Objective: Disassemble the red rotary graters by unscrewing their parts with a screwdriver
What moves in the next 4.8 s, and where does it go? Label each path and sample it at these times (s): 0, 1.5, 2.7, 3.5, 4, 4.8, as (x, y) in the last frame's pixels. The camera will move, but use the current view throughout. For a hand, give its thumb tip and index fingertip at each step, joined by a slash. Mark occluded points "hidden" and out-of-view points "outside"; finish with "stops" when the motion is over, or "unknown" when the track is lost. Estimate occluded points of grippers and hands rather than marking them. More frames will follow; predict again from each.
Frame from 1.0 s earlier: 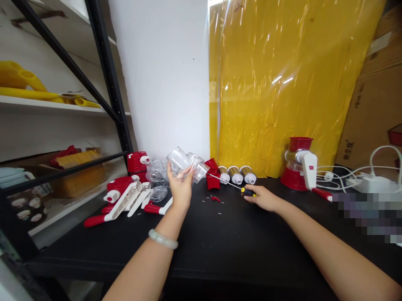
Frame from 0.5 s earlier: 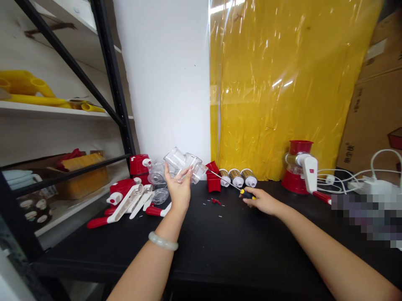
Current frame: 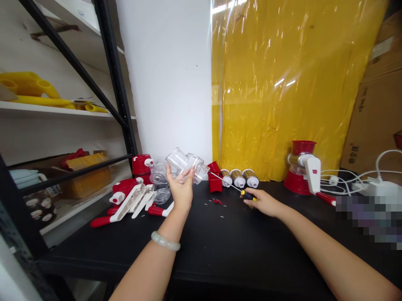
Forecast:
clear plastic grater housing: (187, 166) (213, 133) (224, 132) stops
black and yellow screwdriver: (242, 192) (232, 192) (236, 196) (238, 196) (238, 196) (241, 199)
left hand: (193, 170)/(169, 165) (217, 141)/(199, 121) (226, 141)/(210, 113) stops
right hand: (244, 202)/(242, 199) (226, 202)/(230, 201) (232, 197)/(233, 178) (234, 200)/(233, 178) (237, 199)/(231, 182) (238, 206)/(231, 184)

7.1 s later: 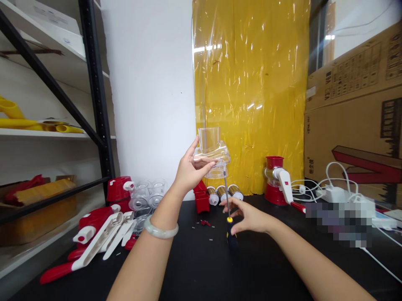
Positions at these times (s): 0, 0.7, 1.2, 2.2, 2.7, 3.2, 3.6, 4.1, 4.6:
right hand: (231, 234)/(222, 209) (237, 249)/(219, 215) (233, 247)/(219, 218) (232, 246)/(218, 216) (235, 250)/(219, 214) (229, 244)/(224, 230) (224, 240)/(223, 227) (224, 234)/(217, 221) (223, 235)/(217, 220)

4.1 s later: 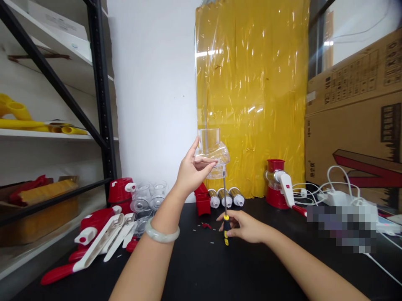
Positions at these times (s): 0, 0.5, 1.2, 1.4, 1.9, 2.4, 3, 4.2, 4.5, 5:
clear plastic grater housing: (212, 154) (215, 156) (216, 156) (216, 156) (217, 157) (217, 156) (219, 156) (211, 153) (202, 165) (205, 185)
black and yellow screwdriver: (226, 218) (226, 221) (229, 222) (229, 221) (231, 223) (233, 223) (235, 224) (235, 222) (235, 214) (238, 201)
left hand: (216, 165)/(196, 139) (218, 168)/(200, 140) (219, 168)/(201, 140) (219, 169)/(201, 140) (220, 168)/(201, 140) (220, 168)/(202, 140) (223, 169)/(204, 139) (214, 164)/(195, 140) (205, 170)/(184, 151) (209, 192)/(191, 175)
right hand: (226, 238)/(219, 224) (225, 239)/(219, 223) (225, 234)/(222, 209) (228, 233)/(221, 207) (228, 235)/(221, 207) (233, 237)/(222, 203) (235, 239)/(223, 213) (236, 240)/(227, 233) (234, 222)/(230, 222) (233, 205)/(235, 208)

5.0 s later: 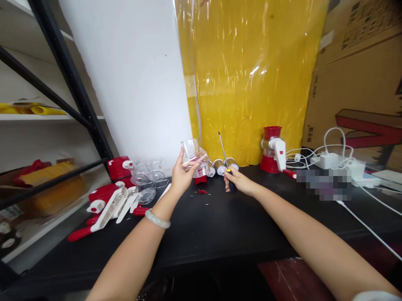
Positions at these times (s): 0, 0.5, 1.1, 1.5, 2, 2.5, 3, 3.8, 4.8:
clear plastic grater housing: (195, 158) (200, 155) (196, 134) (187, 124) (189, 124) (196, 127) (196, 127) (198, 127) (200, 126)
black and yellow screwdriver: (228, 170) (229, 170) (224, 175) (218, 180) (218, 180) (219, 181) (218, 182) (218, 183) (222, 184)
left hand: (199, 164)/(181, 149) (202, 159)/(184, 143) (200, 138)/(181, 123) (189, 130)/(169, 114) (192, 130)/(171, 112) (199, 134)/(179, 113) (200, 134)/(180, 113) (201, 135)/(181, 113) (204, 136)/(184, 111)
right hand: (223, 174)/(226, 176) (222, 172)/(226, 175) (219, 176)/(223, 180) (213, 183)/(217, 186) (213, 184)/(217, 186) (214, 183)/(216, 187) (213, 184)/(216, 187) (214, 193)/(213, 181) (223, 202)/(216, 178)

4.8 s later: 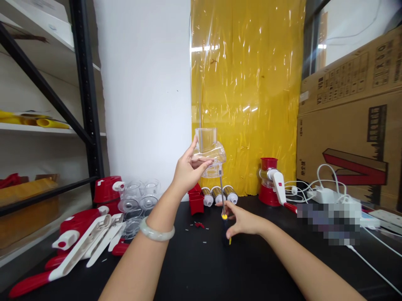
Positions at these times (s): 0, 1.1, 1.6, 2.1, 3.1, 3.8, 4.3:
right hand: (226, 240)/(217, 209) (230, 246)/(217, 216) (225, 242)/(220, 231) (220, 238)/(218, 228) (225, 235)/(215, 208) (221, 227)/(216, 217) (221, 227)/(222, 219)

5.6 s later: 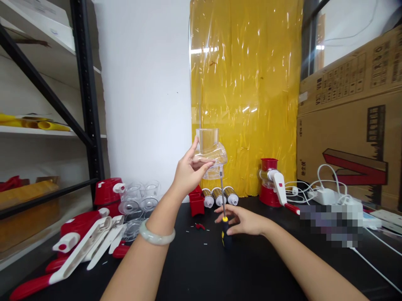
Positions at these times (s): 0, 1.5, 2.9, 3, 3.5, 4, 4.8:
clear plastic grater housing: (210, 154) (209, 154) (215, 192) (216, 191) (214, 192) (188, 142) (201, 147)
black and yellow screwdriver: (225, 219) (225, 221) (243, 194) (244, 194) (242, 194) (227, 202) (224, 209)
left hand: (213, 164)/(195, 139) (212, 166)/(196, 138) (218, 207)/(193, 181) (218, 208)/(192, 184) (225, 211)/(218, 199) (196, 153)/(196, 156) (210, 162)/(206, 158)
right hand: (226, 240)/(216, 217) (229, 251)/(215, 229) (227, 207)/(226, 189) (229, 204)/(229, 187) (227, 202)/(227, 191) (224, 204)/(223, 210) (220, 209)/(221, 217)

